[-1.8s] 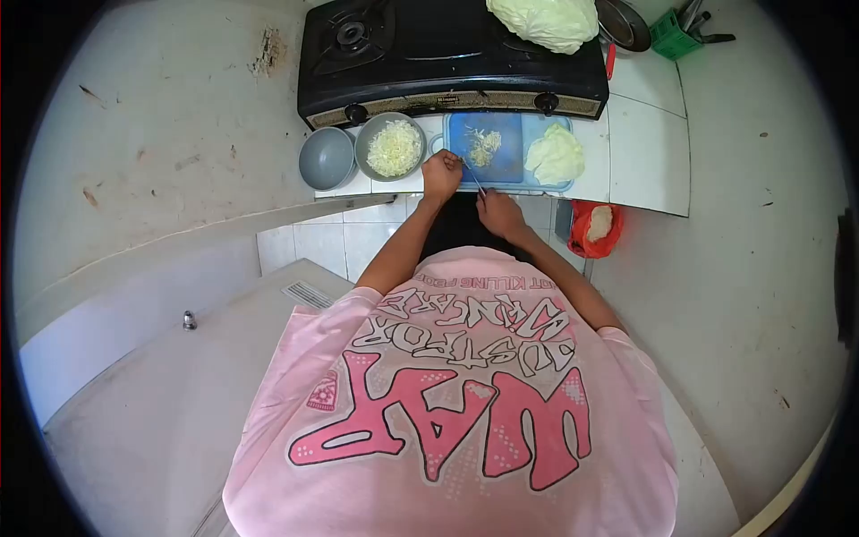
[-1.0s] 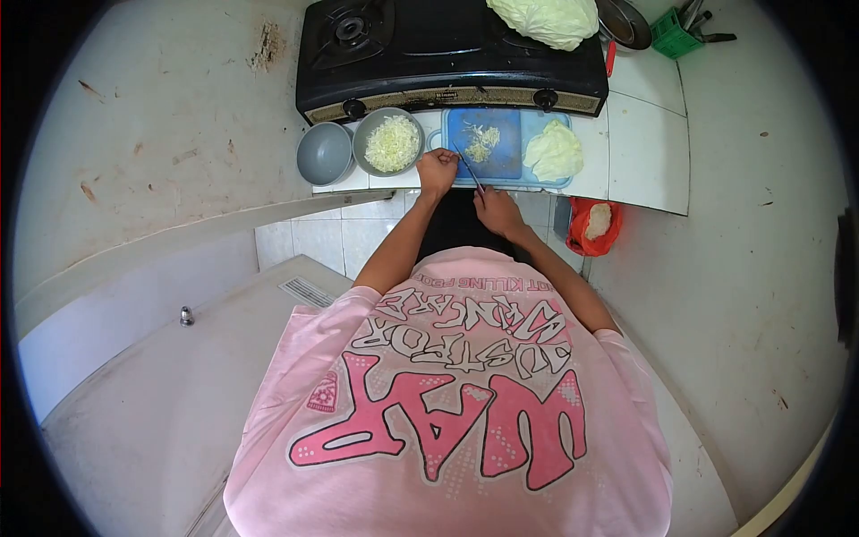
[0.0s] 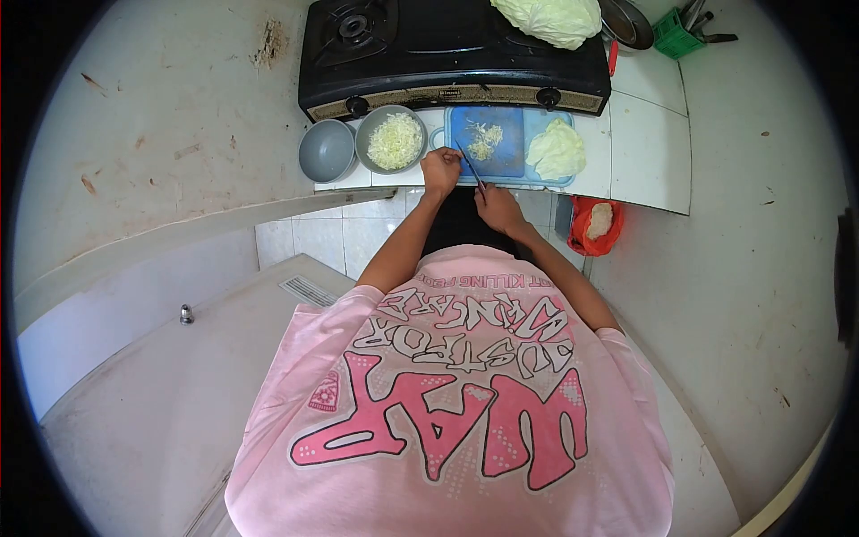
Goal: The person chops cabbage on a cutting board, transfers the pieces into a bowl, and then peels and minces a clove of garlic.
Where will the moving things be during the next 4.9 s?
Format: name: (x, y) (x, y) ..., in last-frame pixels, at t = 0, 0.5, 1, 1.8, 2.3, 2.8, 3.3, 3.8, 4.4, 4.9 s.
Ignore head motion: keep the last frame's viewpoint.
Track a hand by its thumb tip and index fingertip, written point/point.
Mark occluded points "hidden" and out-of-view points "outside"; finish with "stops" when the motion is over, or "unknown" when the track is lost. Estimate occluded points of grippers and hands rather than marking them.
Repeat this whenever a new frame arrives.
kitchen knife with dark red handle: (475, 175) (476, 174) (485, 172) (508, 159) (532, 165) (510, 159) (555, 199) (554, 231) (553, 221) (565, 175)
large cabbage leaf: (557, 150) (557, 150) (557, 150) (557, 150) (557, 150) (557, 150) (557, 150) (561, 156) (553, 140) (518, 157)
left hand: (454, 156)/(459, 157) (455, 156)/(459, 156) (456, 161)/(460, 156) (486, 172)/(505, 143) (480, 148)/(492, 114) (469, 150)/(479, 107) (534, 152)/(550, 143) (552, 150)/(567, 134) (549, 116)/(553, 121) (530, 135)/(530, 135)
right hand: (477, 192)/(487, 195) (477, 189)/(488, 192) (487, 189)/(497, 190) (513, 173)/(524, 171) (532, 174)/(541, 180) (519, 159)/(512, 183) (559, 205)/(541, 217) (554, 232)/(535, 238) (550, 221)/(532, 226) (543, 171)/(544, 179)

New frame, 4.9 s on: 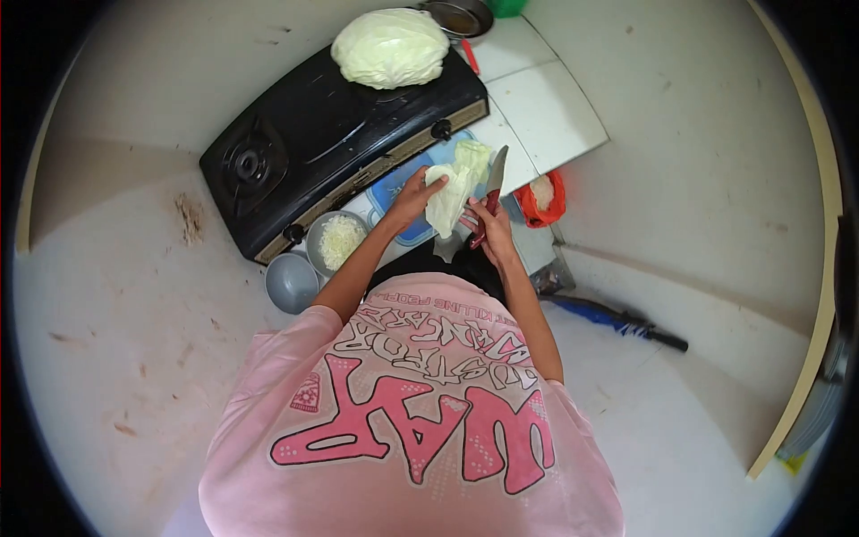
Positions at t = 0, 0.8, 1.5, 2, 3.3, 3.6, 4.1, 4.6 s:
kitchen knife with dark red handle: (493, 189) (434, 224) (436, 201) (433, 226) (421, 227) (420, 228) (422, 228) (428, 228)
large cabbage leaf: (447, 197) (388, 246) (409, 214) stops
left hand: (446, 178)/(446, 175) (377, 239)/(372, 234) (395, 224)/(382, 228) (397, 225)/(391, 233) stops
right hand: (474, 199)/(478, 203) (443, 232)/(451, 230) (445, 210)/(453, 210) (444, 237)/(454, 230) (429, 236)/(442, 236) (429, 238)/(442, 235) (433, 240)/(446, 235) (441, 239)/(450, 233)

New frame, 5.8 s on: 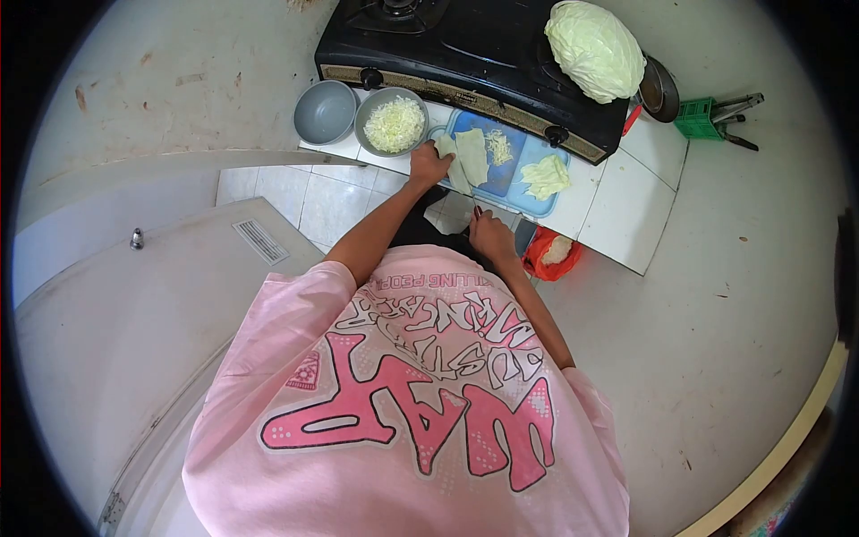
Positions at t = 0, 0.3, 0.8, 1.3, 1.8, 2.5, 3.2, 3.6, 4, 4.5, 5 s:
kitchen knife with dark red handle: (472, 200) (477, 207) (478, 213) (472, 197) (466, 182) (476, 210) (482, 201) (468, 187) (463, 175) (458, 171) (472, 191)
large cabbage leaf: (463, 158) (463, 158) (464, 159) (464, 159) (464, 159) (464, 159) (447, 164) stops
right hand: (473, 218)/(486, 222) (475, 223)/(489, 229) (475, 228)/(489, 232) (470, 213)/(484, 218) (463, 196)/(475, 203) (474, 226)/(487, 230) (481, 218)/(494, 223) (467, 202)/(480, 206) (463, 189)/(476, 195) (460, 188)/(470, 194) (475, 209)/(485, 214)

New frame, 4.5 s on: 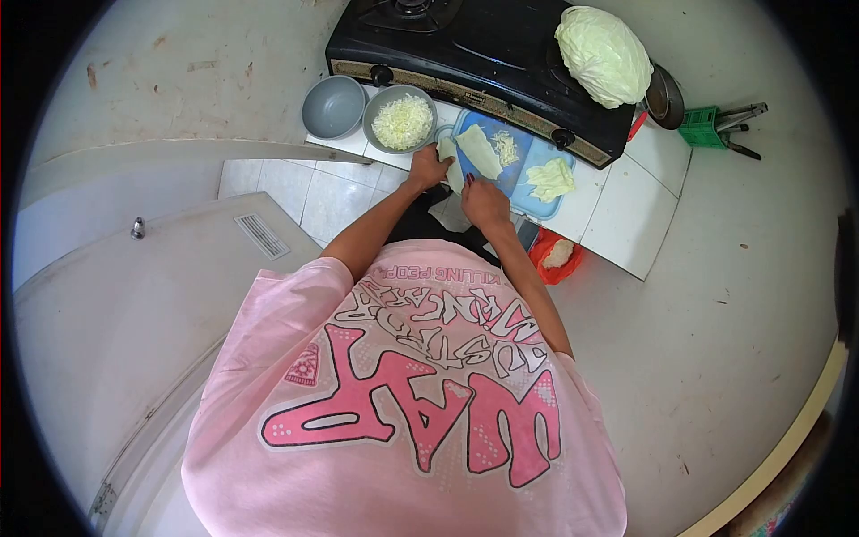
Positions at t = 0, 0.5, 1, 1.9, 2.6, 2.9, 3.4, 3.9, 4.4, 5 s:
kitchen knife with dark red handle: (464, 170) (478, 191) (530, 180) (545, 171) (594, 211) (591, 207) (575, 188) (534, 170) (483, 172) (475, 175)
large cabbage leaf: (451, 164) (455, 166) (467, 157) (472, 165) (547, 174) (536, 172) (521, 182) (473, 162) stops
left hand: (452, 159)/(445, 155) (455, 159)/(449, 153) (469, 147)/(464, 137) (473, 159)/(471, 154) (548, 160)/(547, 158) (535, 161)/(534, 158) (516, 181)/(514, 174) (465, 163)/(461, 157) (464, 154)/(458, 148) (465, 156)/(458, 150)
right hand: (467, 187)/(476, 193) (480, 209)/(490, 214) (510, 186)/(511, 189) (507, 190)/(520, 186) (563, 215)/(573, 216) (560, 212)/(565, 218) (539, 198)/(554, 200) (522, 180)/(518, 193) (478, 187)/(484, 196) (468, 191)/(478, 201)

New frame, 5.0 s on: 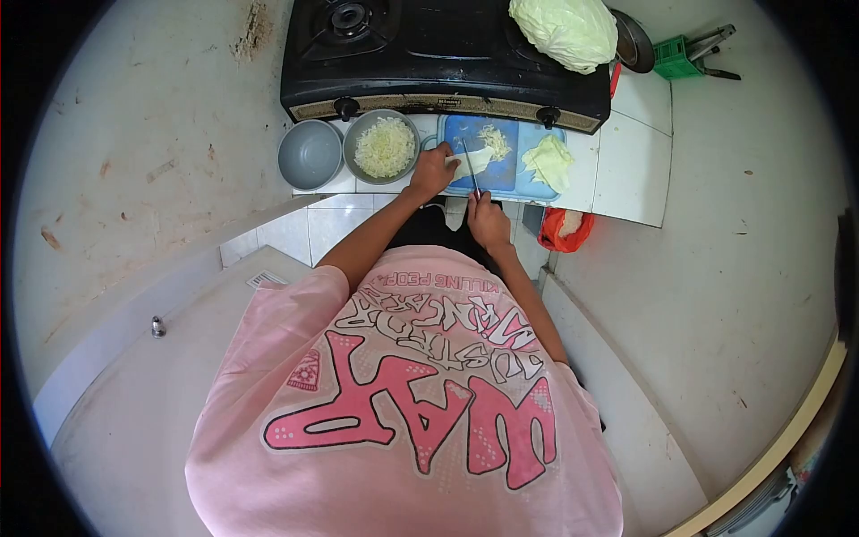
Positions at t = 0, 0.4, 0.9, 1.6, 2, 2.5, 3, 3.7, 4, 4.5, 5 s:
kitchen knife with dark red handle: (472, 179) (471, 175) (471, 176) (474, 194) (479, 209) (474, 186) (488, 190) (469, 188) (469, 188) (471, 197) (465, 180)
right hand: (471, 197)/(483, 203) (472, 195)/(486, 200) (469, 198)/(485, 202) (473, 215)/(486, 221) (475, 228)/(490, 234) (471, 205)/(485, 210) (486, 210)/(497, 218) (466, 204)/(479, 209) (466, 204)/(478, 210) (469, 212)/(481, 218) (461, 191)/(473, 199)

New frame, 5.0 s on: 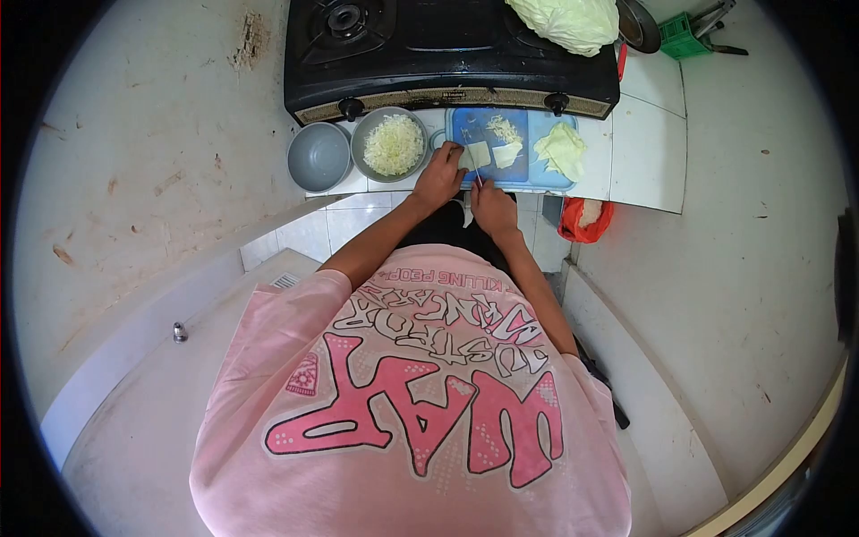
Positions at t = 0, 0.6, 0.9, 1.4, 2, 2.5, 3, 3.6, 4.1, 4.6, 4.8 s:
kitchen knife with dark red handle: (476, 173) (485, 200) (480, 187) (483, 194) (491, 204) (540, 194) (575, 205) (557, 181) (556, 185) (583, 205) (582, 204)
large cabbage leaf: (472, 156) (473, 157) (473, 157) (468, 158) (461, 159) (507, 148) (552, 150) stops
square cut cabbage piece: hidden hidden hidden (484, 154) (484, 154) (484, 154) (484, 154) (486, 157) (498, 142) (558, 152) (560, 140)
tapered cut cabbage piece: (506, 154) (506, 154) (506, 154) (506, 154) (506, 154) (506, 154) (506, 154) (506, 154) (508, 153) (556, 160) (560, 151)
left hand: (463, 172)/(462, 150) (463, 172)/(462, 150) (464, 172)/(462, 149) (464, 172)/(462, 150) (458, 169)/(460, 147) (513, 164)/(519, 144) (558, 169)/(567, 152) (484, 158)/(491, 142) (505, 145)/(505, 137) (563, 155)/(566, 149) (561, 146)/(570, 140)
right hand: (473, 185)/(486, 192) (484, 215)/(500, 222) (477, 202)/(493, 211) (483, 210)/(498, 216) (494, 226)/(507, 231) (533, 208)/(531, 221) (564, 216)/(557, 228) (548, 192)/(544, 205) (548, 195)/(542, 209) (572, 213)/(563, 224) (572, 213)/(565, 224)

